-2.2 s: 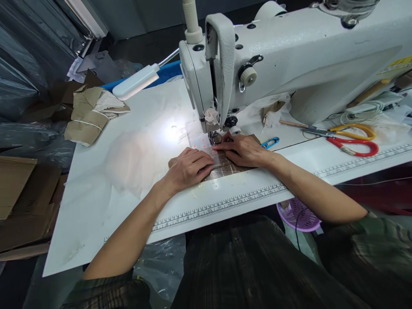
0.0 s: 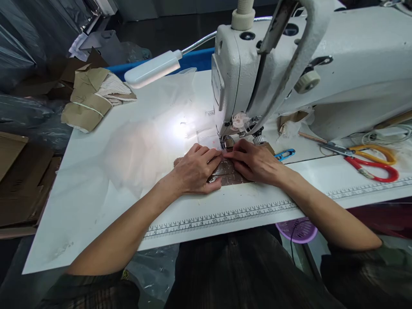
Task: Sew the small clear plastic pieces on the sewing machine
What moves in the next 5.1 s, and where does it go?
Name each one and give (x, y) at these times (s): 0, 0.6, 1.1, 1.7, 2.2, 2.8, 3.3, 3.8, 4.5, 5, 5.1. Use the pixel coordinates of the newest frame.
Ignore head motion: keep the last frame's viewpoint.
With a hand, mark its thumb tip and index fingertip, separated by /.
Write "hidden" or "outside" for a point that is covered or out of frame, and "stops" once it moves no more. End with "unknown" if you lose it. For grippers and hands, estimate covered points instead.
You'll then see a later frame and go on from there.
sheer translucent plastic piece: (211, 142) (209, 137) (209, 132) (208, 127) (204, 125) (184, 102) hidden hidden hidden hidden hidden
sheer translucent plastic piece: hidden hidden hidden hidden hidden hidden hidden (128, 167) (207, 170) (217, 173) (225, 176)
left hand: (222, 178)/(224, 162) (224, 176)/(222, 154) (224, 173)/(221, 146) (226, 168)/(218, 126) (218, 142)/(218, 130) (196, 111)/(187, 91) (123, 160)/(124, 153) (95, 156)/(108, 157) (203, 154)/(204, 148) (214, 166)/(212, 169) (213, 171)/(212, 172)
right hand: (232, 162)/(223, 155) (234, 161)/(222, 153) (244, 139)/(241, 151) (244, 152)/(239, 151) (241, 157)/(232, 149) (241, 157)/(232, 151) (239, 158)/(233, 152) (239, 158)/(233, 152) (239, 157)/(233, 153) (232, 171)/(232, 171) (236, 164)/(236, 167)

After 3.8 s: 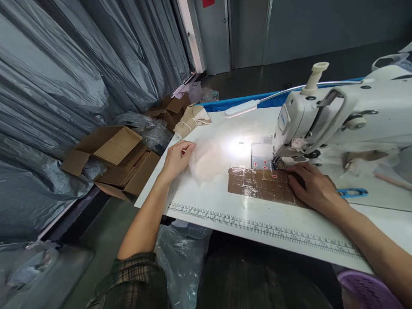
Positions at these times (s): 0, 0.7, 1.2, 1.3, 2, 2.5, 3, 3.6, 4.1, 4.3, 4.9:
sheer translucent plastic piece: (205, 160) (256, 177) (265, 183) (272, 187) (277, 183) (270, 183) (265, 185) (269, 184) (266, 185) (272, 193) (266, 181)
left hand: (194, 148)/(196, 151) (259, 163)/(259, 160) (266, 175)/(263, 178) (265, 177)/(263, 180) (255, 190)/(260, 186) (261, 185)/(260, 183) (278, 188)/(274, 173) (271, 182)/(262, 168) (271, 174)/(266, 161) (280, 193)/(284, 173) (254, 163)/(257, 155)
right hand: (290, 178)/(284, 173) (290, 176)/(284, 173) (283, 182)/(282, 184) (288, 177)/(287, 181) (294, 168)/(286, 186) (281, 189)/(274, 181) (280, 192)/(280, 185) (283, 185)/(278, 173) (290, 171)/(278, 177) (288, 174)/(273, 170) (291, 174)/(286, 167)

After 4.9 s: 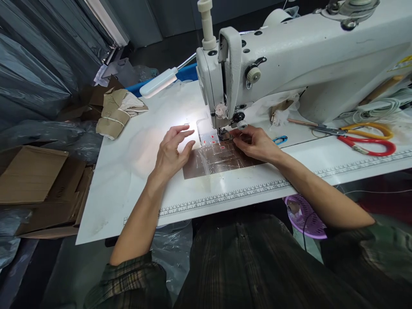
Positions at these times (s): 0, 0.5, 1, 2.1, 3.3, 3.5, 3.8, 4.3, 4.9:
sheer translucent plastic piece: hidden hidden hidden (193, 99) (162, 113) (164, 109) (174, 111) (188, 112) (186, 118)
sheer translucent plastic piece: (218, 156) (216, 161) (214, 164) (204, 159) (199, 165) stops
left hand: (197, 144)/(198, 135) (215, 155)/(215, 157) (213, 152)/(212, 155) (193, 102)/(192, 102) (136, 112)/(145, 105) (133, 111)/(138, 102) (158, 112)/(154, 107) (186, 112)/(183, 114) (173, 113)/(169, 116)
right hand: (233, 142)/(228, 138) (226, 155)/(221, 149) (222, 165)/(226, 168) (220, 160)/(209, 161) (185, 111)/(180, 117) (191, 109)/(184, 114) (197, 107)/(187, 113) (193, 104)/(190, 103) (194, 130)/(196, 129)

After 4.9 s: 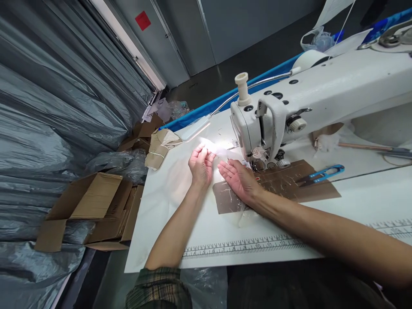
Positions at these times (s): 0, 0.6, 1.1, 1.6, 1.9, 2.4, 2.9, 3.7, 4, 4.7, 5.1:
sheer translucent plastic piece: (232, 199) (232, 199) (232, 199) (240, 190) (241, 190) (241, 189) (244, 187) (249, 184) (254, 188) (252, 184) (251, 182)
left hand: (208, 148)/(203, 151) (204, 149)/(200, 146) (211, 151)/(206, 143) (217, 155)/(214, 146) (220, 159)/(221, 152) unknown
right hand: (227, 162)/(229, 161) (216, 185)/(212, 179) (241, 210)/(230, 211) (265, 186)/(255, 188) (263, 185)/(255, 187) (264, 183)/(256, 185) (271, 175)/(263, 178) (267, 182)/(252, 180) (278, 198)/(265, 200) (273, 186)/(255, 184) (269, 187)/(256, 182)

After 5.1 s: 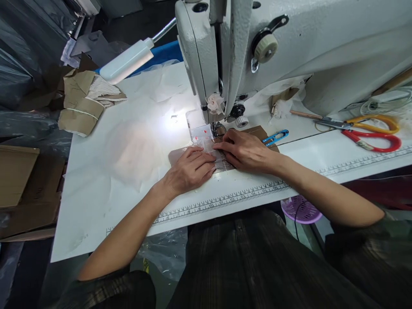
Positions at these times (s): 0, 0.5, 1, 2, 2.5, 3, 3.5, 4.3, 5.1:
sheer translucent plastic piece: (211, 151) (210, 152) (211, 152) (208, 155) (206, 156) (209, 154) (209, 143) (208, 141) (208, 137)
left hand: (214, 169)/(215, 169) (210, 166)/(212, 167) (210, 165)/(212, 166) (217, 181)/(208, 157) (213, 172)/(207, 152) (213, 161)/(208, 145) (211, 149)/(213, 136) (211, 145)/(214, 133) (207, 145)/(209, 140)
right hand: (226, 154)/(214, 150) (231, 154)/(215, 153) (229, 155)/(213, 153) (228, 161)/(215, 159) (229, 161)/(214, 161) (228, 161)/(215, 160) (228, 155)/(215, 152) stops

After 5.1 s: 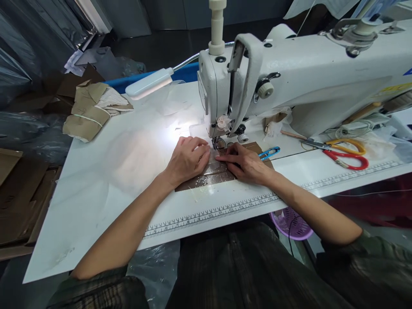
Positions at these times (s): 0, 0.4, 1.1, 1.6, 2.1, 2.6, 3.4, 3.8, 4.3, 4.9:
sheer translucent plastic piece: (210, 149) (208, 149) (206, 145) (205, 141) (203, 139) (204, 137) (201, 135) (197, 131) (190, 119) hidden
left hand: (209, 156)/(211, 152) (212, 172)/(215, 170) (213, 174)/(216, 167) (211, 172)/(215, 164) (210, 170)/(216, 159) (212, 166)/(214, 155) (215, 166)/(213, 149) (203, 141)/(199, 143) (189, 120)/(194, 116) (126, 168)/(127, 162)
right hand: (228, 164)/(215, 161) (228, 164)/(216, 160) (228, 164)/(215, 159) (226, 163)/(215, 155) (225, 161)/(215, 153) (224, 161)/(216, 154) (231, 150)/(229, 142) (240, 153)/(233, 149) (239, 160)/(230, 151) (236, 167)/(229, 158)

